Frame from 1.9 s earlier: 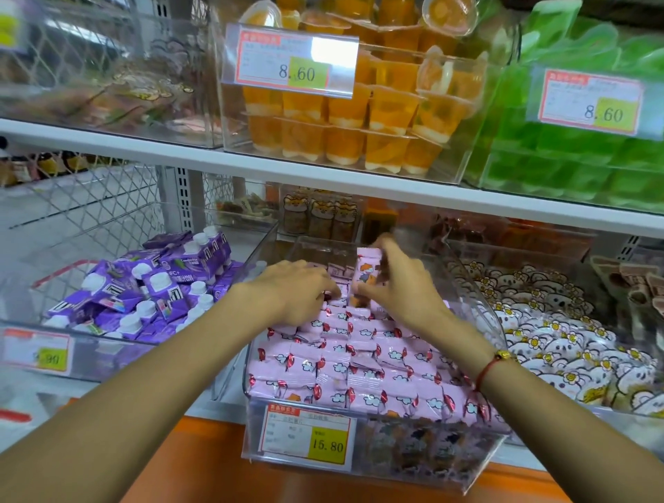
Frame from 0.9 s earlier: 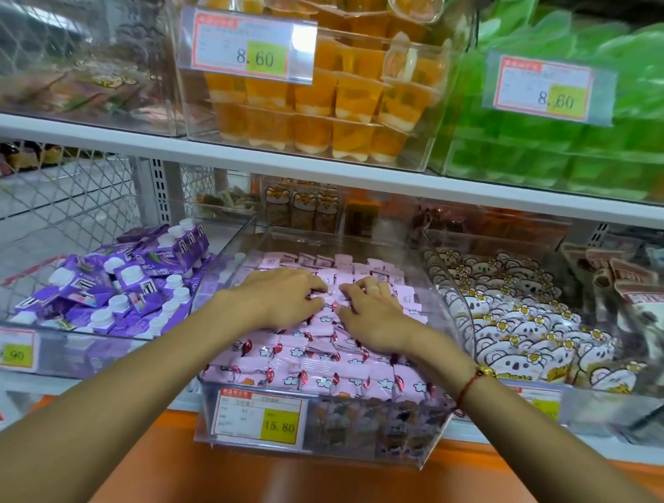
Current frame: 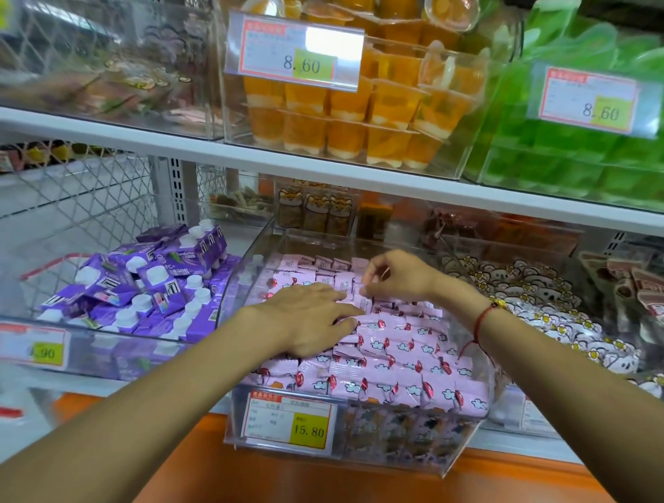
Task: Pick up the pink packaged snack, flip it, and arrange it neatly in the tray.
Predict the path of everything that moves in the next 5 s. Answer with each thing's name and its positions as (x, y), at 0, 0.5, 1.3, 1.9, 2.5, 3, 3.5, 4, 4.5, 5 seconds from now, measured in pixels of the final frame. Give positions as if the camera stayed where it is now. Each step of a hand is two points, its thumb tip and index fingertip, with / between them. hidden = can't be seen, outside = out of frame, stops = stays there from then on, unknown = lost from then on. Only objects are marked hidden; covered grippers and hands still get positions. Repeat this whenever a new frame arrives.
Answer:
pink packaged snack: (362, 290) (384, 260) (355, 255) (396, 242) (377, 272) (363, 284) hidden hidden hidden hidden
pink packaged snack: hidden hidden hidden hidden hidden hidden hidden (383, 288) (408, 251) (379, 262)
left hand: (358, 317)/(365, 304) (357, 318)/(368, 303) (344, 244)/(356, 267) (335, 279)/(355, 265) (340, 295)/(351, 285) (338, 296)/(353, 277) (362, 301)/(381, 293) (361, 306)/(381, 301) (366, 299)/(369, 283) (377, 250)/(386, 268)
right hand: (358, 290)/(362, 290) (404, 225)/(406, 225) (408, 230)/(409, 216) (388, 252)/(404, 239) (372, 278)/(378, 252) (378, 286)/(356, 279) (379, 300)/(379, 294) (385, 267)/(381, 273) (450, 216)/(441, 222) (422, 239)/(425, 227)

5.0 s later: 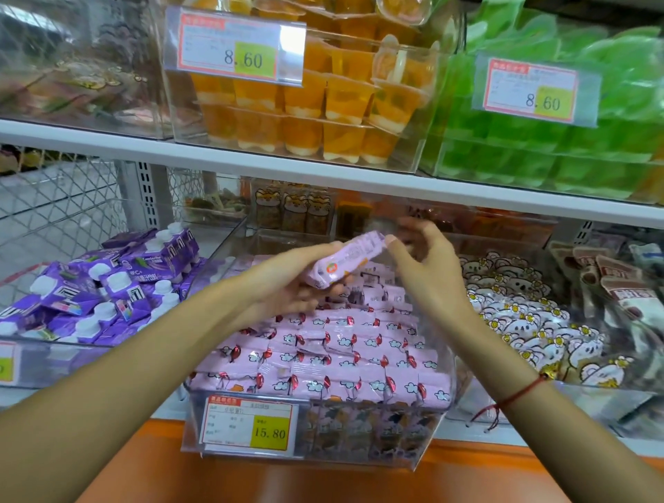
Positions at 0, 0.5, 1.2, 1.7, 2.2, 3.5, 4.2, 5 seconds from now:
pink packaged snack: (345, 259) (358, 241) (356, 254) (353, 284) hidden hidden hidden hidden
pink packaged snack: hidden hidden hidden hidden hidden (380, 279) (374, 276) (371, 253)
left hand: (342, 247)/(352, 265) (313, 228)/(341, 258) (330, 288)/(332, 295) (329, 292)/(335, 277) (341, 298)/(353, 290) (366, 314)/(377, 303) (368, 312)/(379, 301) (377, 268)/(371, 261)
right hand: (386, 234)/(391, 222) (357, 255)/(357, 235) (355, 256)/(367, 219) (355, 295)/(350, 289) (379, 295)/(347, 293) (387, 252)/(385, 253) (376, 245)/(377, 247) (420, 236)/(411, 244)

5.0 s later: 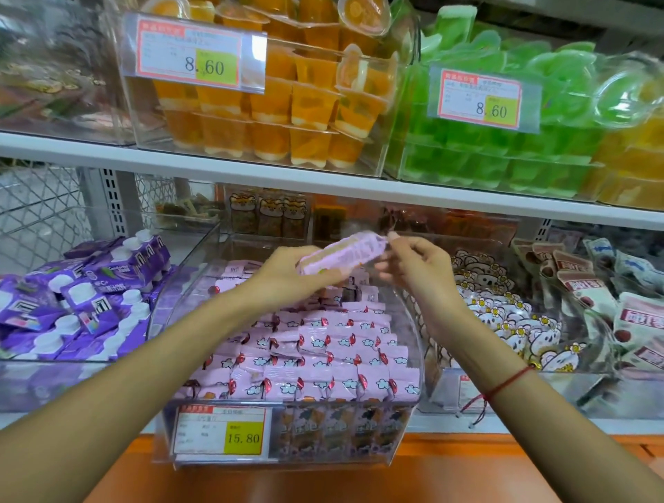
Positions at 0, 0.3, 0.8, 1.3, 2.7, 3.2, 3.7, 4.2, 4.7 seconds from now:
pink packaged snack: (342, 254) (336, 264) (350, 259) (367, 258) hidden hidden hidden hidden hidden
pink packaged snack: hidden hidden hidden hidden hidden (371, 285) (353, 254) (381, 257) (383, 261)
left hand: (348, 269)/(343, 262) (348, 252)/(348, 279) (344, 232)/(340, 255) (332, 297)/(342, 280) (370, 281)/(374, 270) (377, 268)/(375, 269) (319, 216)/(329, 219) (341, 226)/(347, 237) (361, 248)/(358, 255)
right hand: (389, 236)/(381, 245) (359, 254)/(357, 222) (351, 270)/(354, 235) (368, 255)/(395, 236) (402, 283)/(390, 276) (403, 289)/(390, 282) (428, 291)/(419, 283) (389, 269)/(388, 254) (426, 241)/(403, 247)

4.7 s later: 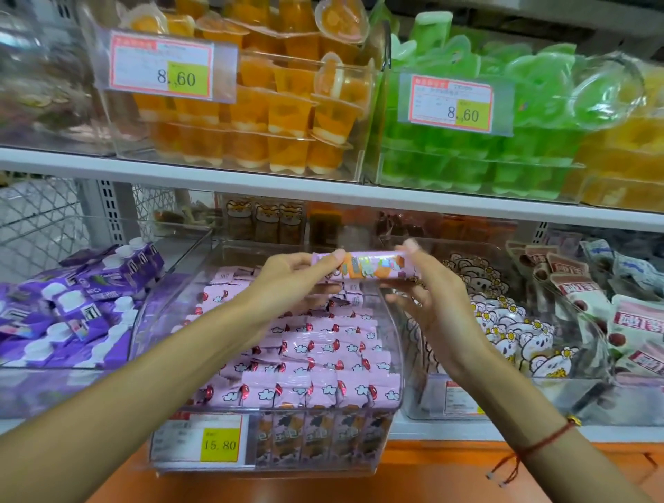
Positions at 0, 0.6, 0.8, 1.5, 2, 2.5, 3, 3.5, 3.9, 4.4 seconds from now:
pink packaged snack: (365, 265) (369, 268) (367, 279) hidden hidden hidden hidden hidden hidden hidden
pink packaged snack: hidden hidden hidden hidden hidden hidden hidden hidden (240, 286) (268, 261)
left hand: (342, 253)/(342, 260) (333, 301)/(334, 307) (333, 300)/(342, 298) (349, 303)/(364, 300) (206, 280)/(219, 233) (166, 309)/(180, 295) (212, 302)/(218, 278) (208, 302)/(217, 278) (212, 304)/(220, 278) (216, 290)/(195, 250)
right hand: (406, 245)/(385, 251) (364, 270)/(380, 245) (358, 286)/(366, 266) (383, 324)/(378, 304) (390, 323)/(378, 306) (408, 331)/(399, 315) (243, 299)/(240, 280) (249, 283)/(246, 295) (243, 281)/(251, 289) (311, 234)/(301, 238)

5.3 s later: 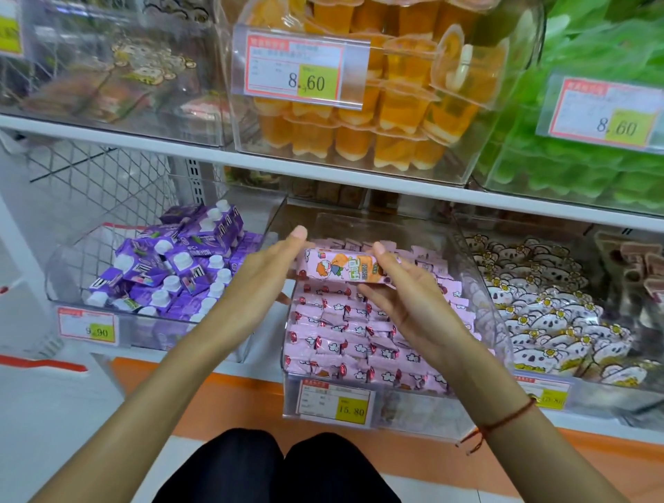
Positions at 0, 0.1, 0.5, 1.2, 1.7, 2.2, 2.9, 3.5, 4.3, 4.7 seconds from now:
pink packaged snack: (348, 267) (345, 263) (318, 229) (326, 248) hidden hidden hidden hidden hidden hidden
pink packaged snack: hidden hidden hidden hidden hidden hidden hidden (338, 246) (354, 242) (359, 247)
left hand: (306, 228)/(322, 245) (327, 260)/(327, 243) (305, 232)/(293, 206) (327, 247)/(335, 229) (297, 272)/(305, 263) (312, 251)/(322, 237) (343, 258)/(341, 251) (341, 219)/(338, 222) (317, 207)/(321, 211) (328, 228)/(324, 218)
right hand: (375, 245)/(357, 261) (376, 244)/(356, 258) (367, 256)/(363, 244) (344, 270)/(338, 256) (325, 260)/(321, 253) (352, 269)/(347, 245) (349, 280)/(355, 262) (350, 281)/(355, 262) (378, 245)/(370, 246) (405, 228)/(380, 240)

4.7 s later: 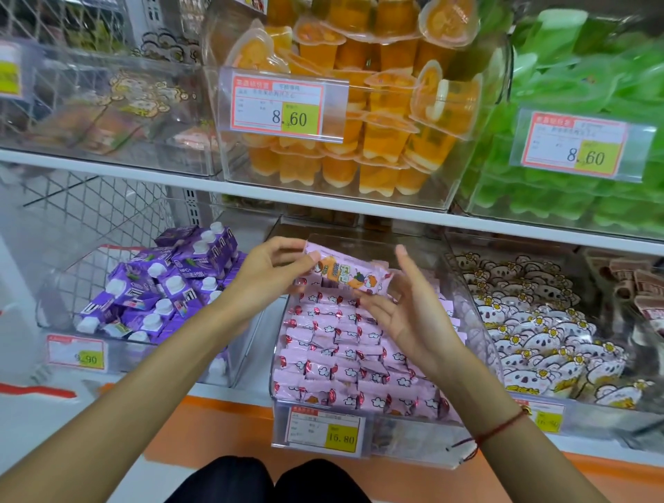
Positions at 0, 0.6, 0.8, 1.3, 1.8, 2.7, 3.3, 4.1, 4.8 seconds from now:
pink packaged snack: (348, 270) (349, 251) (338, 245) (316, 250) (332, 279) hidden hidden hidden hidden
pink packaged snack: hidden hidden hidden hidden hidden hidden (347, 260) (369, 282) (374, 261)
left hand: (317, 252)/(314, 242) (352, 250)/(352, 231) (346, 250)/(338, 227) (325, 254)/(317, 230) (340, 282)/(341, 271) (357, 282)/(359, 271) (348, 225)/(345, 232) (335, 258)/(342, 249) (341, 273)/(334, 268)
right hand: (392, 252)/(369, 262) (362, 262)/(373, 248) (343, 272)/(352, 254) (341, 295)/(343, 279) (342, 299)/(343, 279) (357, 304)/(362, 281) (357, 308)/(360, 288) (379, 276)/(363, 288) (395, 259)/(389, 250)

